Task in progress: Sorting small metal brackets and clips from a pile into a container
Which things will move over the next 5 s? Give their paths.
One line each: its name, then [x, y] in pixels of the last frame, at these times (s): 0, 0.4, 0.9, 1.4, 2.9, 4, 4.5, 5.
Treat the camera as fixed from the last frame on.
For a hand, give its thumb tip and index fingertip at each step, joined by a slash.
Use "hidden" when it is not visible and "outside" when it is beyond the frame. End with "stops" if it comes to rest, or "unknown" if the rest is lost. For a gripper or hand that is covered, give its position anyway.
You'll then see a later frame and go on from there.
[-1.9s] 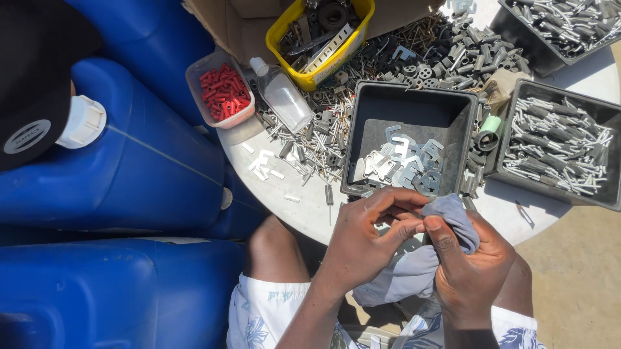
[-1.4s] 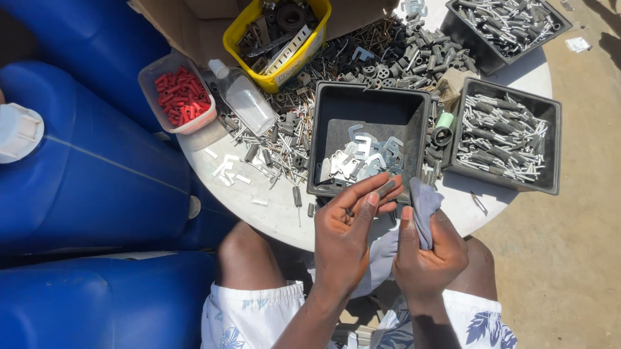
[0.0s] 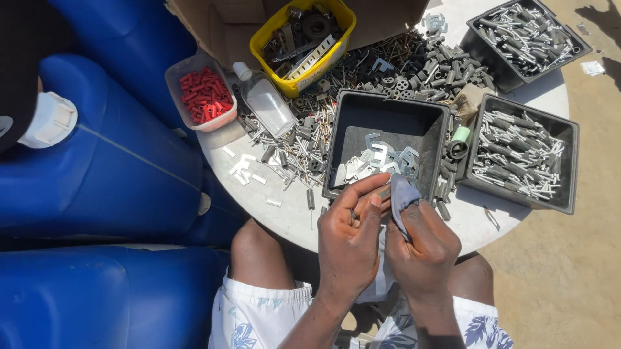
blue-grey cloth: [401, 208] [408, 226] [399, 237] [388, 210] [399, 241] [404, 249] [397, 251] [397, 252]
small flat metal strip: [384, 194] [396, 201] [387, 205] [377, 192] [345, 174] hidden hidden hidden
left hand: [379, 195]/[388, 177] [390, 202]/[397, 178] [382, 208]/[396, 198] [370, 189]/[390, 182] [333, 179]/[335, 169] [229, 172]/[229, 168] [255, 160]/[250, 160] [252, 159]/[250, 156]
right hand: [403, 215]/[401, 231] [416, 208]/[423, 226] [414, 215]/[403, 212] [391, 212]/[386, 226] [418, 216]/[415, 216] [433, 222]/[425, 231] [425, 220]/[423, 236] [427, 221]/[428, 248]

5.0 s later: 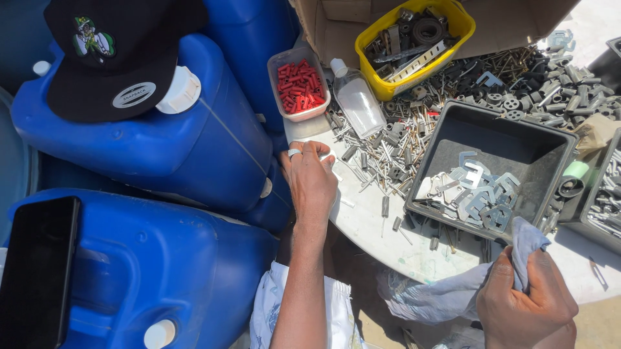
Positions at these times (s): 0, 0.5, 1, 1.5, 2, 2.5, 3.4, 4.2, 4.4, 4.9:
blue-grey cloth: [471, 283] [470, 280] [471, 281] [470, 283] [472, 281] [470, 282] [472, 281] [474, 281] [473, 283] [497, 276]
C-shaped metal bracket: hidden hidden hidden hidden hidden hidden hidden [334, 153] [336, 147] [392, 154]
left hand: [327, 156]/[326, 153] [330, 156]/[326, 154] [330, 156]/[323, 152] [319, 157]/[326, 157] [325, 151]/[330, 151] [328, 150]/[323, 151] [340, 156]/[320, 149] [334, 154]/[321, 150] [341, 146]/[334, 146] [378, 158]/[389, 145]
right hand: [514, 259]/[512, 288] [513, 263]/[503, 279] [516, 255]/[506, 280] [511, 251]/[507, 285] [511, 250]/[509, 282] [507, 253]/[505, 259] [512, 253]/[511, 289] [513, 250]/[506, 279] [512, 252]/[506, 287] [548, 242]/[542, 240]

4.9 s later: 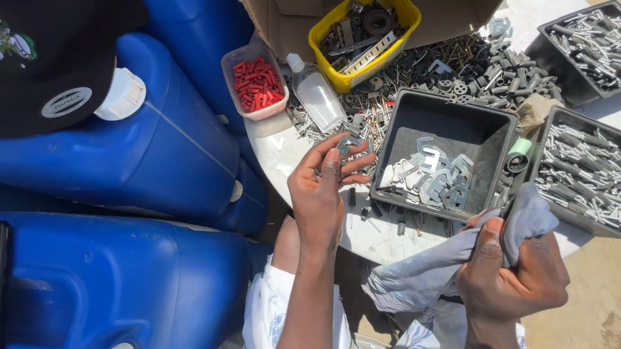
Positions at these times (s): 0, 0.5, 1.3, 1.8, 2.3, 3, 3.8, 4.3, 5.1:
blue-grey cloth: [456, 254] [414, 192] [411, 191] [411, 194] [410, 199] [394, 205] [379, 208] [382, 215] [435, 220]
C-shaped metal bracket: [348, 144] [408, 170] [403, 176] [401, 180] [397, 181] [406, 176] [387, 176] [379, 179] [419, 199]
left hand: [335, 150]/[347, 136] [403, 176]/[417, 157] [394, 188]/[402, 166] [389, 190]/[405, 170] [386, 188]/[400, 174] [381, 187]/[402, 172] [368, 179]/[386, 171] [359, 177]/[378, 169] [407, 191]/[427, 187]
right hand: [497, 216]/[493, 214] [420, 198]/[415, 204] [415, 205]/[411, 223] [413, 213]/[411, 225] [413, 215]/[411, 227] [399, 220]/[399, 229] [388, 224]/[385, 229] [387, 229]/[382, 224] [431, 226]/[438, 200]

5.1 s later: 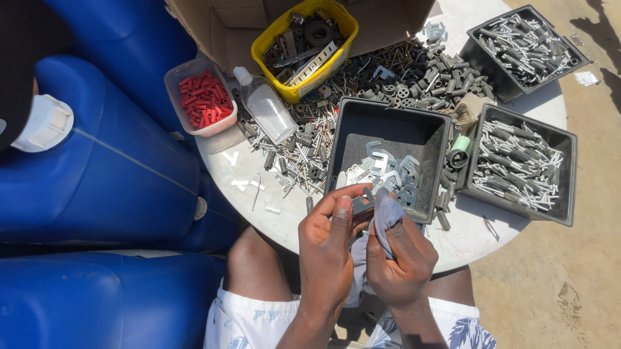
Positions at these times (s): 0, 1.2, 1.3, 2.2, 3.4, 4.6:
blue-grey cloth: [382, 221] [338, 223] [348, 214] [364, 206] [372, 207] [397, 250]
C-shaped metal bracket: [363, 203] [341, 189] [354, 189] [373, 193] [353, 204] [375, 178]
left hand: [349, 197]/[371, 190] [321, 192]/[347, 180] [331, 198]/[361, 189] [352, 199]/[377, 184] [343, 199]/[366, 191] [374, 180]/[370, 168]
right hand: [379, 227]/[383, 201] [343, 238]/[345, 249] [355, 227]/[354, 242] [368, 219]/[363, 237] [375, 226]/[371, 232] [421, 221]/[419, 239]

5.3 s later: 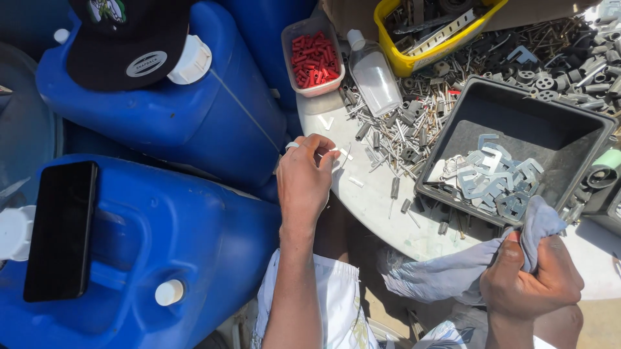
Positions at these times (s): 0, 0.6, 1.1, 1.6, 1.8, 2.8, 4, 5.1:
blue-grey cloth: [475, 260] [476, 260] [475, 260] [491, 236] [488, 214] [461, 221] [503, 234] [456, 211]
small flat metal strip: [355, 181] [355, 181] [356, 184] [455, 174] [460, 176] [485, 187] hidden [477, 181]
left hand: [335, 153]/[332, 152] [340, 182]/[357, 184] [335, 185]/[352, 184] [445, 178]/[455, 163] [477, 202]/[492, 184] [455, 204]/[484, 183] [503, 226]/[511, 199] [456, 193]/[477, 177]
right hand: [519, 234]/[527, 277] [517, 235]/[516, 268] [515, 237]/[513, 267] [485, 248]/[483, 248] [475, 234]/[471, 230] [451, 239]/[450, 242] [490, 242]/[480, 256] [458, 232]/[453, 239]

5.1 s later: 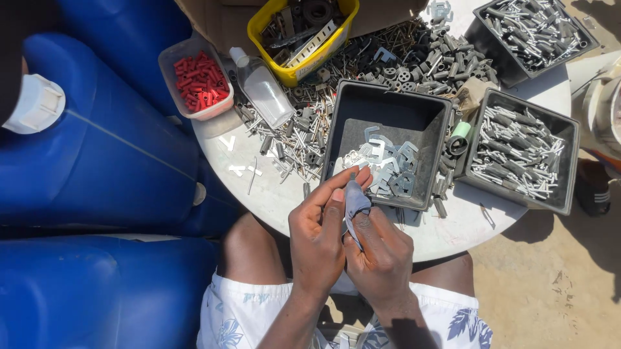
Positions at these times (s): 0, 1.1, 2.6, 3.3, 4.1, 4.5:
blue-grey cloth: [354, 206] [380, 227] [376, 249] [375, 249] [378, 248] [389, 218]
small flat metal strip: [254, 171] [254, 171] hidden [250, 171] [255, 158] [358, 180]
left hand: [341, 192]/[358, 172] [339, 168]/[342, 170] [262, 173]/[254, 183] [262, 170]/[241, 171] [256, 154]/[252, 162] [347, 179]/[363, 175]
right hand: [359, 225]/[357, 232] [379, 241]/[384, 236] [403, 224]/[404, 244] [402, 222]/[401, 238] [397, 224]/[393, 227] [380, 233]/[382, 222]

